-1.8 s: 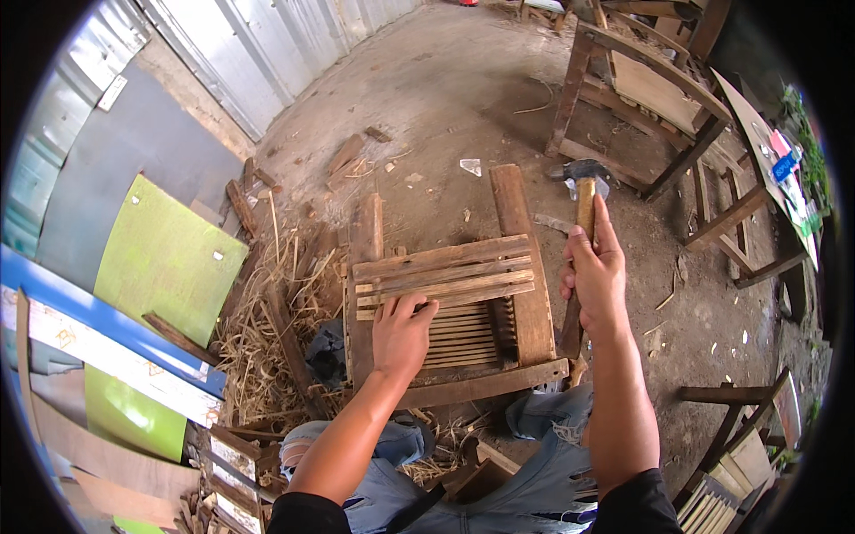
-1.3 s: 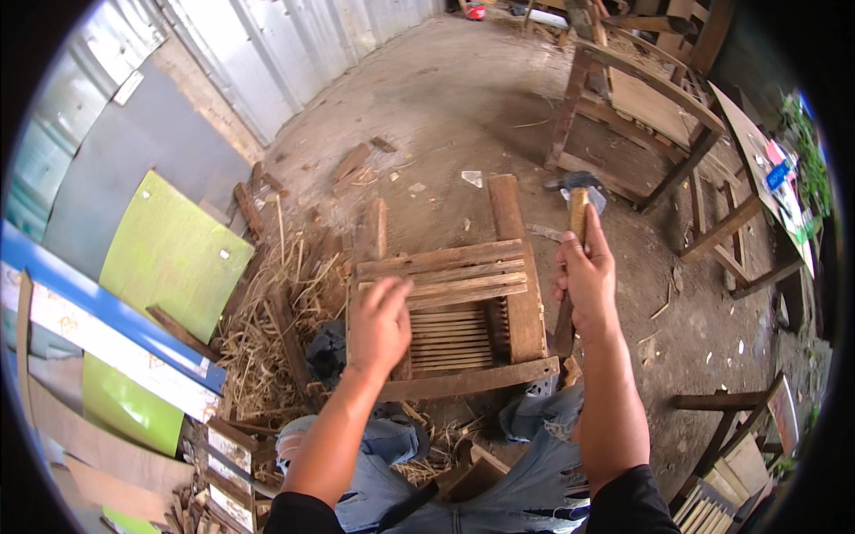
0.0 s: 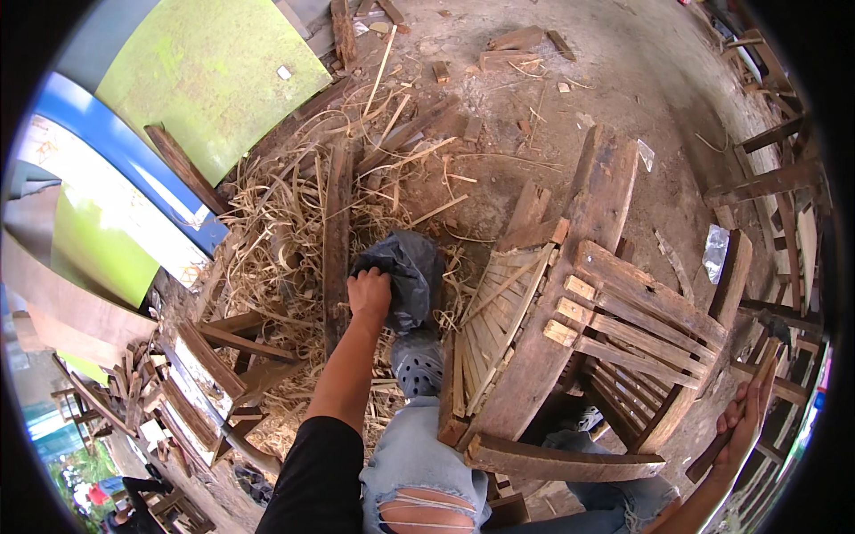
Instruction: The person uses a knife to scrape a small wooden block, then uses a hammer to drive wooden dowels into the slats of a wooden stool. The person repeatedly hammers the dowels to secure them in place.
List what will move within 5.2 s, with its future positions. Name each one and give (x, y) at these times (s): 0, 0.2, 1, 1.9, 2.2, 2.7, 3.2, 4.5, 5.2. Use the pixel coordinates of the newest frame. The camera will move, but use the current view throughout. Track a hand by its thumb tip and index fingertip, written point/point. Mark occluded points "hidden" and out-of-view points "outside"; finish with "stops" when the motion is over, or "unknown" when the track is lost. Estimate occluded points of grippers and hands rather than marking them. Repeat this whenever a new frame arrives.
claw hammer with wooden handle: (757, 380) (758, 381) (754, 403) (749, 408) (751, 406) (756, 410) (753, 411) (747, 406) (748, 402)
left hand: (381, 285)/(384, 283) (380, 283)/(381, 282) (366, 276)/(366, 267) (452, 265)/(464, 229) (670, 357)/(674, 316) (674, 362)/(669, 352) (671, 352)/(663, 334) (665, 343)/(657, 331) (664, 345)/(659, 337)
right hand: (760, 381)/(771, 361) (760, 384)/(772, 364) (758, 405)/(770, 381) (754, 416)/(765, 385) (758, 415)/(766, 383) (762, 418)/(773, 386) (761, 416)/(771, 385) (755, 409)/(767, 379) (753, 407)/(766, 376)

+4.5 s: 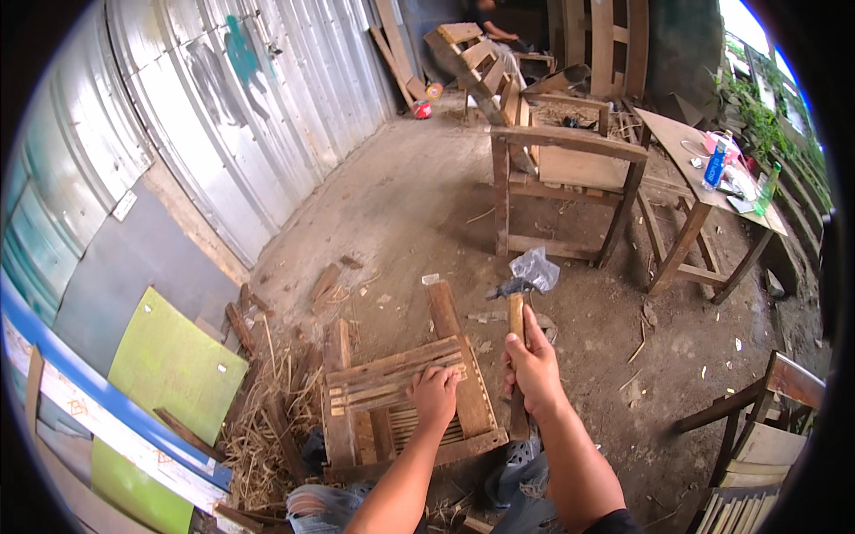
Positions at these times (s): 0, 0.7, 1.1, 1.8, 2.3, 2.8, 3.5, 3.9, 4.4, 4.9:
claw hammer with wooden handle: (516, 340) (513, 339) (508, 349) (491, 388) (496, 384) (493, 385) (498, 384) (504, 362) stops
right hand: (511, 337)/(526, 308) (507, 339)/(522, 309) (502, 358)/(507, 320) (498, 402)/(484, 370) (500, 398)/(488, 366) (501, 394)/(487, 365) (500, 403)/(487, 371) (510, 380)/(506, 343) stops

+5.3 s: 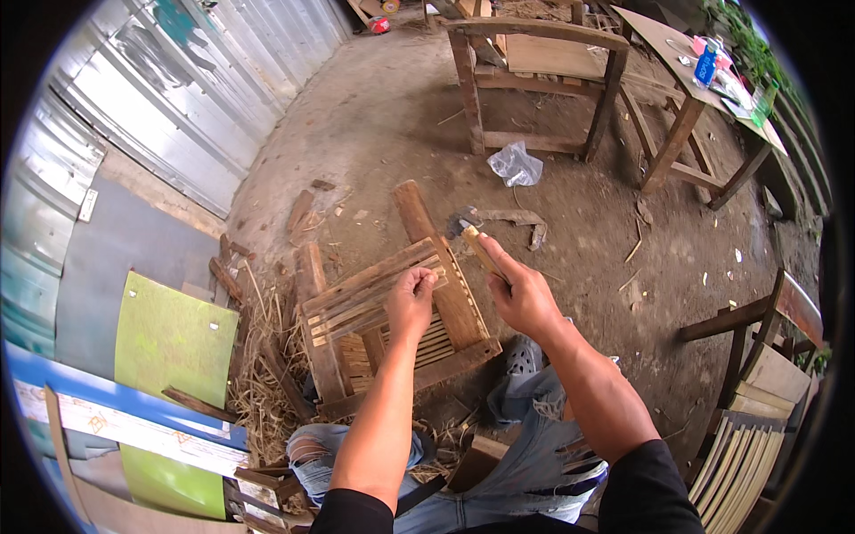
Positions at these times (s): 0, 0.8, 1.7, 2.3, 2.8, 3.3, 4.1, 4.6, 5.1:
claw hammer with wooden handle: (484, 256) (482, 253) (472, 290) (472, 290) (475, 286) (474, 288) (489, 281) (489, 279) (475, 293)
right hand: (493, 279)/(486, 235) (491, 278)/(484, 234) (485, 306)/(462, 275) (488, 307)/(462, 273) (485, 302)/(464, 268) (489, 307)/(464, 274) (493, 301)/(478, 265) (495, 301)/(474, 267) (490, 308)/(466, 276)

